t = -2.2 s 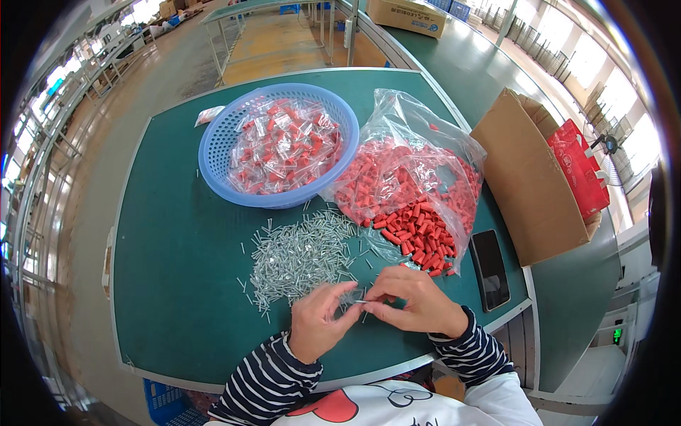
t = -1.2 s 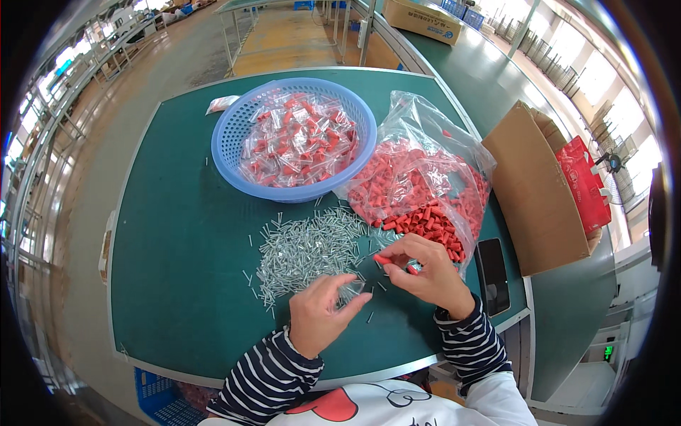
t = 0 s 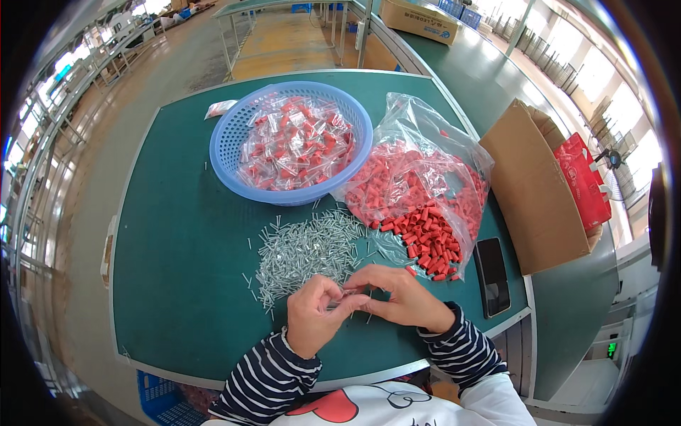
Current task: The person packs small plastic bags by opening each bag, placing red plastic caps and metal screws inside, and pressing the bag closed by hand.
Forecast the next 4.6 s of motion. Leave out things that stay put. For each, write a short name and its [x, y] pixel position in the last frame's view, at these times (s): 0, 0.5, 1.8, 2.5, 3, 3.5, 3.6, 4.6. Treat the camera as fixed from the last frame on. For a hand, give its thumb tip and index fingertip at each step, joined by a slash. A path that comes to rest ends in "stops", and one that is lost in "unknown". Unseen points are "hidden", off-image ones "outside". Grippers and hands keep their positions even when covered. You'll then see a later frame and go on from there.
left hand: [357, 300]/[339, 294] [345, 289]/[344, 285] [342, 285]/[346, 265] [311, 275]/[322, 287] [343, 288]/[343, 277] [343, 295]/[334, 293] [343, 295]/[333, 295] [336, 296]/[332, 295]
right hand: [359, 303]/[349, 287] [362, 286]/[358, 281] [344, 296]/[341, 281] [356, 283]/[349, 277] [356, 283]/[353, 280] [356, 288]/[352, 281] [355, 290]/[351, 282] [357, 297]/[356, 286]

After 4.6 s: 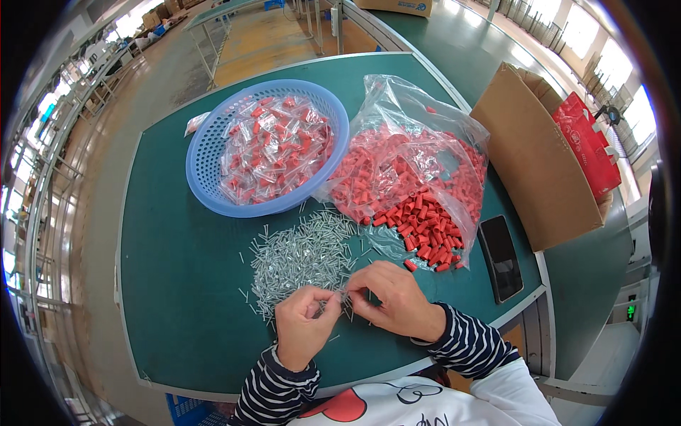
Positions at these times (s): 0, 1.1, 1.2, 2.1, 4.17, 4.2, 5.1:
red plastic cap: hidden hidden hidden hidden [356, 278] [355, 282] [340, 301]
left hand: [335, 300]/[331, 299] [355, 319]/[347, 289] [352, 317]/[341, 291] [364, 309]/[351, 288] [364, 299]/[350, 279] stops
right hand: [356, 300]/[352, 289] [373, 313]/[356, 308] [371, 311]/[355, 307] [361, 275]/[361, 268] [361, 285]/[354, 272] [360, 289]/[352, 276] [366, 307]/[354, 289]

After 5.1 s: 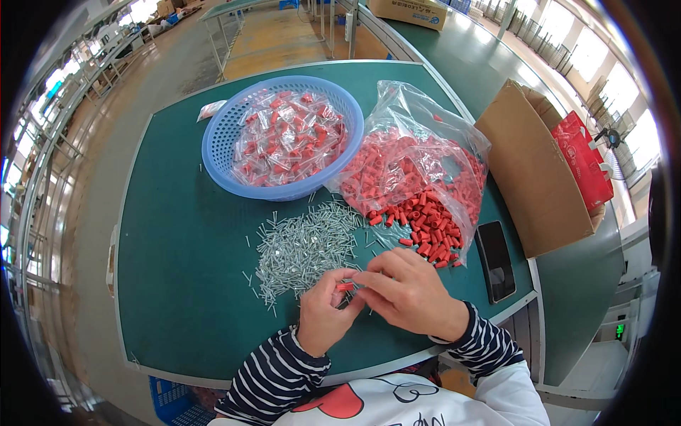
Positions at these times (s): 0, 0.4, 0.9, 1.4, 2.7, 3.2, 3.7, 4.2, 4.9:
red plastic cap: [344, 288] [350, 287] [356, 287] [360, 289] hidden hidden hidden hidden hidden
red plastic cap: hidden [358, 279] [400, 323] [393, 317] hidden hidden hidden hidden hidden
left hand: [362, 294]/[352, 272] [363, 297]/[352, 275] [363, 294]/[351, 273] [368, 300]/[357, 280] [357, 289]/[355, 278] [355, 294]/[352, 284] [356, 295]/[353, 288] [345, 285]/[344, 274] [340, 277]/[345, 256]
right hand: [369, 295]/[359, 276] [364, 289]/[364, 275] [388, 297]/[383, 278] [395, 328]/[393, 315] [370, 285]/[365, 279] [370, 288]/[366, 283] [368, 288]/[366, 284] [357, 280]/[353, 277] [345, 284]/[341, 272]

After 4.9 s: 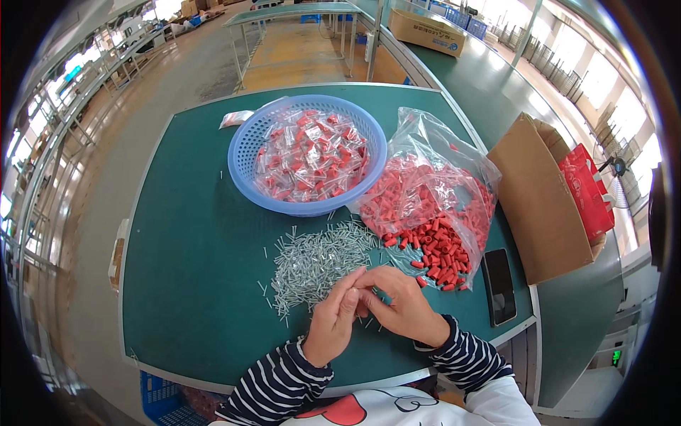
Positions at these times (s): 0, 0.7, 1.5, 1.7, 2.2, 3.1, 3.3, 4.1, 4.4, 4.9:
small clear plastic bag: hidden [361, 295] [358, 298] [360, 297] [359, 306] [353, 295] [352, 296] [352, 291] [349, 298] [341, 292]
left hand: [356, 293]/[361, 273] [356, 294]/[359, 286] [352, 304]/[350, 296] [351, 303]/[343, 302] [352, 308]/[350, 307] [345, 299]/[341, 306] [348, 298]/[342, 307] [361, 312]/[354, 273] [355, 308]/[352, 280] [350, 300]/[339, 276]
right hand: [360, 300]/[358, 288] [377, 292]/[373, 281] [380, 292]/[376, 277] [375, 296]/[371, 286] [366, 309]/[362, 302] [366, 303]/[367, 292] [364, 309]/[358, 296] [375, 305]/[366, 291] [374, 309]/[361, 298] [371, 292]/[369, 284]

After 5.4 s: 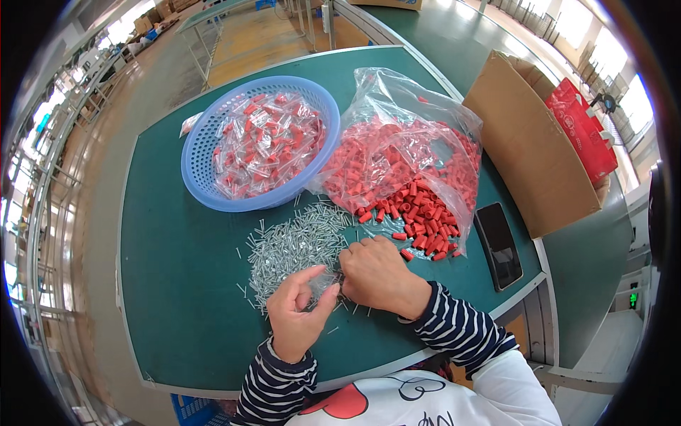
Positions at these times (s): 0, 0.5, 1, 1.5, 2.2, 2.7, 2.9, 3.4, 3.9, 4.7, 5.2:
small clear plastic bag: [323, 284] [320, 280] [325, 286] [336, 292] [341, 290] [344, 290] [346, 289] [342, 285] [345, 289] [351, 288] [348, 282]
red plastic cap: [399, 236] [399, 236] [399, 236] [399, 236] [397, 235] [383, 241] [384, 238] [346, 281] hidden hidden hidden
red plastic cap: [406, 255] [406, 255] [406, 255] [406, 255] [406, 255] [396, 260] [389, 261] [374, 272] [356, 284] hidden hidden
small metal screws: hidden [343, 265] [330, 278] [340, 291] [340, 292] [343, 292] [344, 292] hidden hidden hidden hidden
left hand: [334, 290]/[319, 269] [330, 287]/[314, 266] [342, 292]/[327, 272] [348, 296]/[335, 273] [350, 295]/[338, 273] unknown
right hand: [349, 280]/[354, 270] [352, 273]/[354, 263] [338, 287]/[338, 279] [351, 298]/[354, 286] [402, 239]/[396, 227] [396, 243]/[392, 234] [387, 244]/[384, 233] [363, 287]/[350, 273] [358, 296]/[360, 279] [358, 288]/[354, 280] [357, 281]/[355, 273]

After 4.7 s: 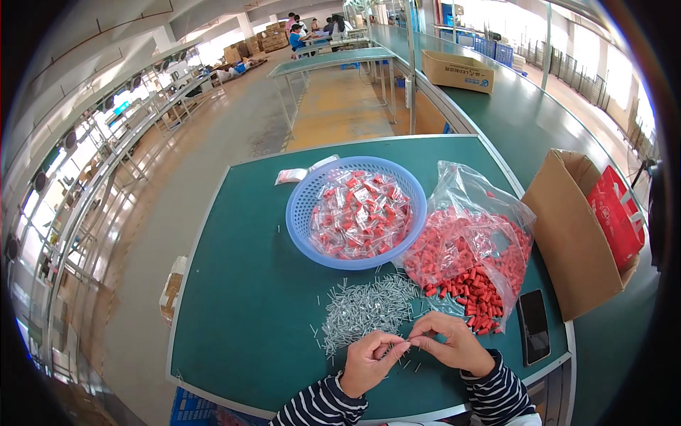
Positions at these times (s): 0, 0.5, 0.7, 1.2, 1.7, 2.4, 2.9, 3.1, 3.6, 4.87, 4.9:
small clear plastic bag: [408, 344] [407, 339] [407, 341] [405, 340] [397, 274] hidden hidden hidden hidden hidden hidden
left hand: [406, 348]/[401, 342] [401, 342]/[398, 337] [402, 342]/[399, 338] [401, 343]/[399, 337] [385, 327]/[382, 310] [404, 339]/[403, 317] [398, 341]/[400, 336] [401, 346]/[399, 342] [397, 345]/[398, 335] [404, 345]/[403, 339] [403, 345]/[402, 338]
right hand: [414, 344]/[413, 338] [414, 340]/[414, 333] [414, 340]/[414, 334] [413, 340]/[413, 335] [407, 282]/[404, 271] [398, 350]/[396, 337] [407, 335]/[410, 332] [418, 321]/[417, 318] [408, 338]/[404, 328] [414, 344]/[415, 340] [413, 344]/[415, 340]

